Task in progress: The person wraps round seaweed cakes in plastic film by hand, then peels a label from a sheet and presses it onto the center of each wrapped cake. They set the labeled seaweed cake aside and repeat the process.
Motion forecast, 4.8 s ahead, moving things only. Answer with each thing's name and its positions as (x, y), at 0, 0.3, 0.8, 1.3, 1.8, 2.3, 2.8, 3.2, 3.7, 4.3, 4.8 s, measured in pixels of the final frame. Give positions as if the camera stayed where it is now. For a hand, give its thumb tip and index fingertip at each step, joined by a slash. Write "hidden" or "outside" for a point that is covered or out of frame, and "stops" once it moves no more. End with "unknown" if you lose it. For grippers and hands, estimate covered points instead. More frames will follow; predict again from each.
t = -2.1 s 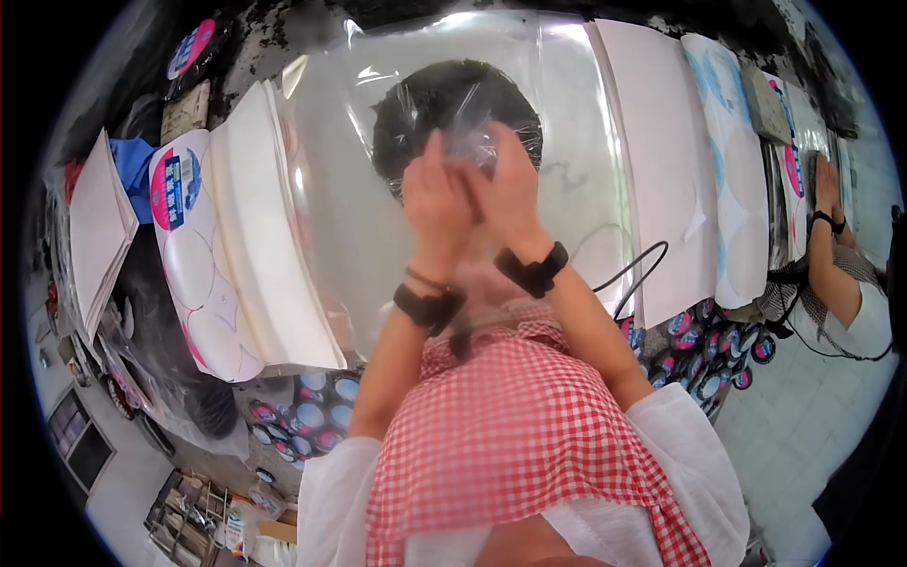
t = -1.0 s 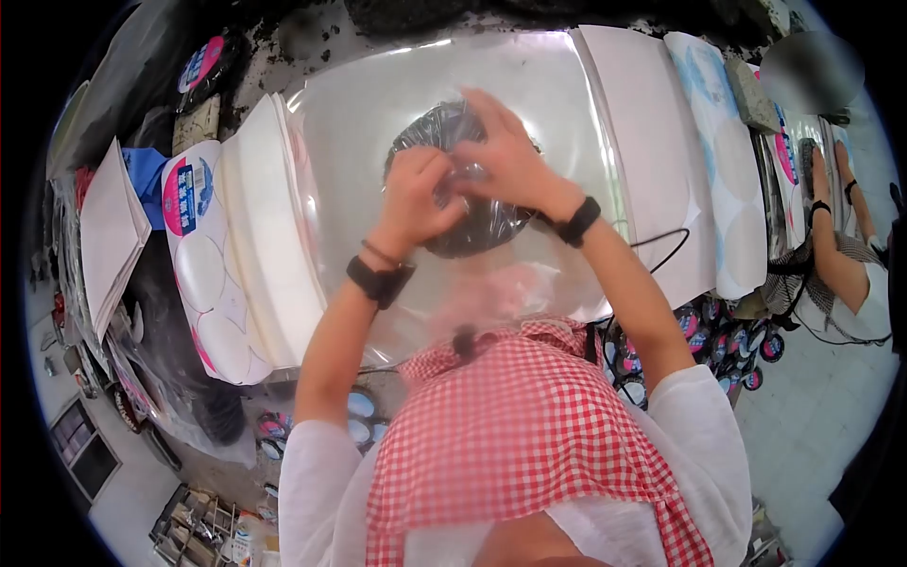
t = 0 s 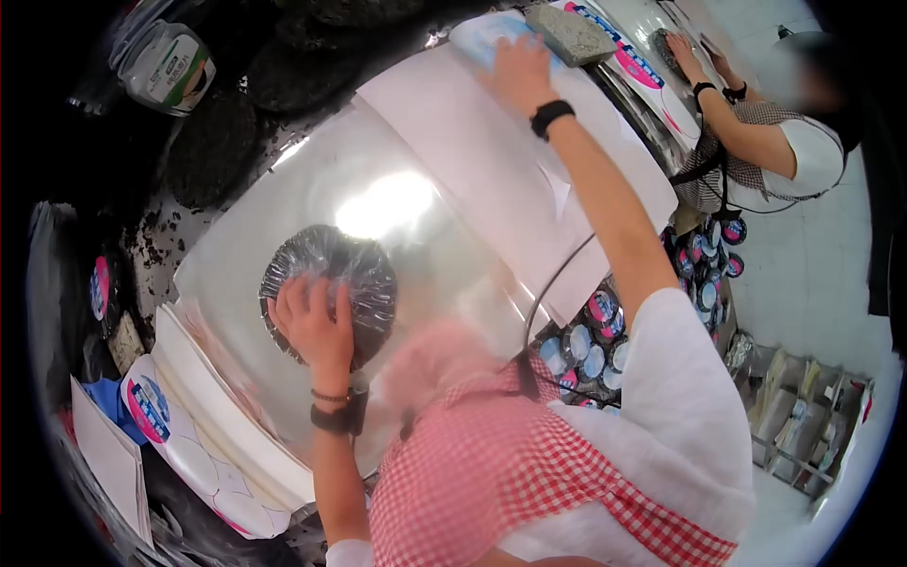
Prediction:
round seaweed cake: (329, 298) (330, 296) (326, 301) (328, 308) (321, 311) (323, 313) (314, 282) (315, 312) (316, 318) (327, 306) (318, 303)
clear plastic film sheet: (329, 298) (330, 296) (326, 301) (328, 308) (321, 311) (323, 313) (314, 282) (315, 312) (316, 318) (327, 306) (318, 303)
round light blue label: (502, 43) (505, 44) (567, 16) (291, 335) (296, 334) (296, 351) (281, 351) hidden hidden hidden hidden
round pink and blue label: (147, 405) (147, 405) (147, 405) (147, 405) (147, 405) (147, 405) (147, 405) (150, 407) (136, 401) (140, 552) (305, 310)
left hand: (340, 289)/(324, 283) (339, 289)/(323, 284) (336, 289)/(315, 275) (350, 295)/(328, 274) (309, 312)/(276, 285) (254, 368)/(243, 334) (283, 352)/(267, 334) (166, 398)/(162, 398) (146, 406)/(146, 408) (209, 507)/(193, 509) (358, 353)/(336, 320)
right hand: (473, 81)/(489, 65) (501, 62)/(502, 55) (555, 7)/outside (373, 316)/(328, 305) (298, 297)/(279, 263) (301, 346)/(275, 326) (353, 304)/(338, 260) (357, 363)/(321, 345) (356, 365)/(319, 339) (368, 305)/(356, 248) (374, 293)/(355, 244)

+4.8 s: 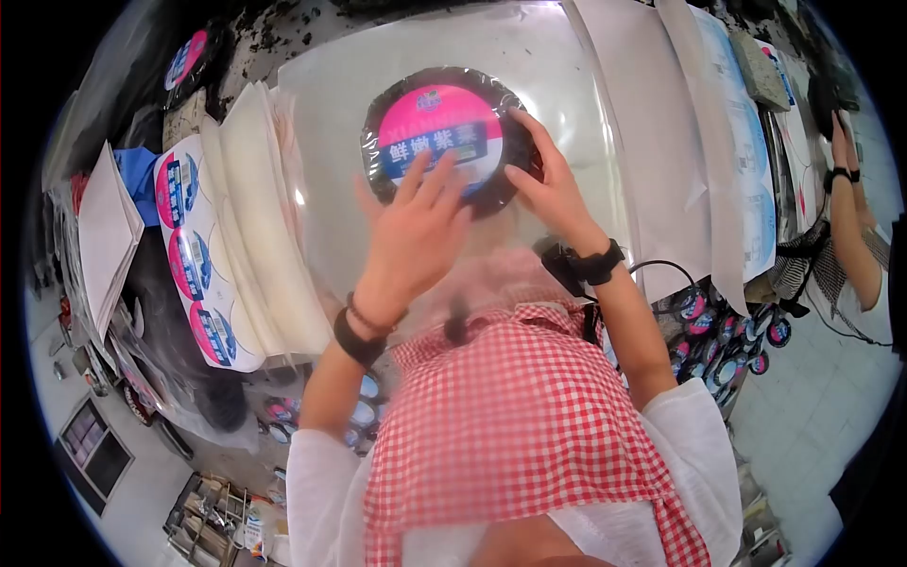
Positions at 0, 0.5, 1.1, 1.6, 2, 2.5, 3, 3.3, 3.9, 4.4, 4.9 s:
round seaweed cake: (448, 145) (166, 330) hidden hidden hidden hidden hidden hidden hidden hidden hidden
round seaweed cake: hidden outside (457, 7) (451, 191) (443, 202) (450, 176) (445, 151) (444, 143) (437, 138) (436, 138) (455, 138)
clear plastic film sheet: (448, 145) (166, 330) hidden hidden hidden hidden hidden hidden hidden hidden hidden
clear plastic film sheet: hidden (453, 168) (453, 168) (453, 168) (455, 191) (459, 158) (457, 143) (455, 140) (454, 130) (452, 150) (440, 152)
left hand: (465, 213)/(460, 170) (180, 313)/(163, 260) (425, 281)/(437, 237) (403, 309)/(397, 305) (398, 274)/(393, 277) (481, 190)/(432, 152) (466, 177)/(436, 138) (459, 175)/(453, 149) (450, 144)/(435, 122) (463, 164)/(434, 133) (439, 131)/(442, 100)
right hand: (508, 168)/(516, 112) (454, 113)/(437, 30) (494, 37)/(465, 1) (476, 250)/(466, 204) (477, 238)/(472, 221) (497, 199)/(511, 182) (462, 189)/(459, 148) (474, 168)/(481, 137) (456, 150)/(465, 106) (448, 150)/(456, 114) (460, 166)/(460, 100)

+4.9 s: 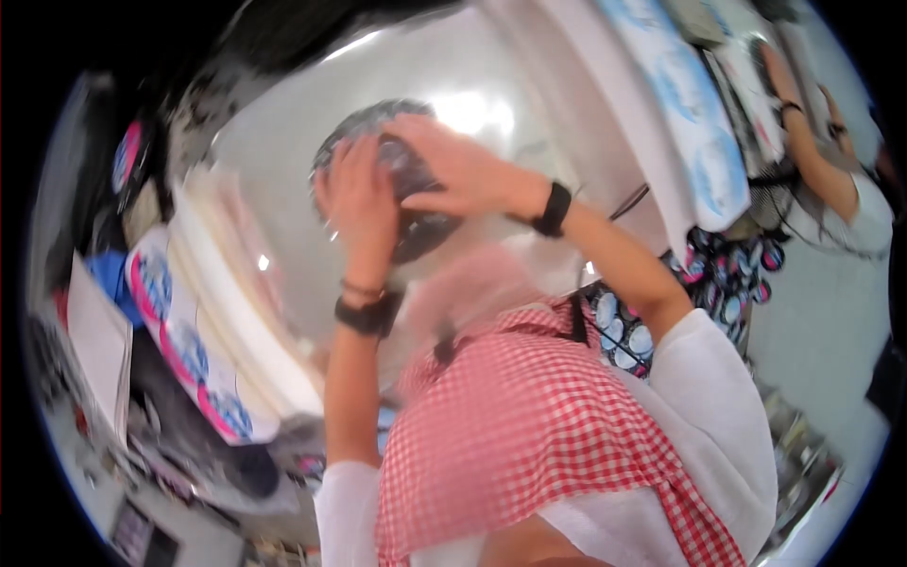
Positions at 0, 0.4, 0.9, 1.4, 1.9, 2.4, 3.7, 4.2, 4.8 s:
round seaweed cake: (393, 180) (402, 178) (407, 183) (408, 181) (399, 184) (394, 187) (388, 190) (385, 229) (387, 226)
clear plastic film sheet: (393, 180) (372, 174) (363, 165) (356, 168) (380, 166) (403, 176) (411, 156) (435, 154) (437, 153)
round light blue label: (717, 180) (717, 180) (717, 180) (719, 169) (607, 157) (382, 176) (387, 186) hidden hidden
left hand: (381, 168)/(374, 137) (416, 168)/(409, 151) (412, 163)/(404, 150) (411, 163)/(403, 148) (410, 164)/(381, 140) (422, 190)/(406, 160) (368, 230)/(320, 215) (246, 401)/(236, 404) (241, 406)/(228, 403)
right hand: (408, 200)/(390, 134) (459, 213)/(457, 170) (701, 208)/(708, 203) (716, 190)/(721, 183) (830, 267)/(823, 254) (444, 214)/(404, 201) (455, 176)/(479, 121) (408, 259)/(381, 214) (409, 253)/(380, 209)

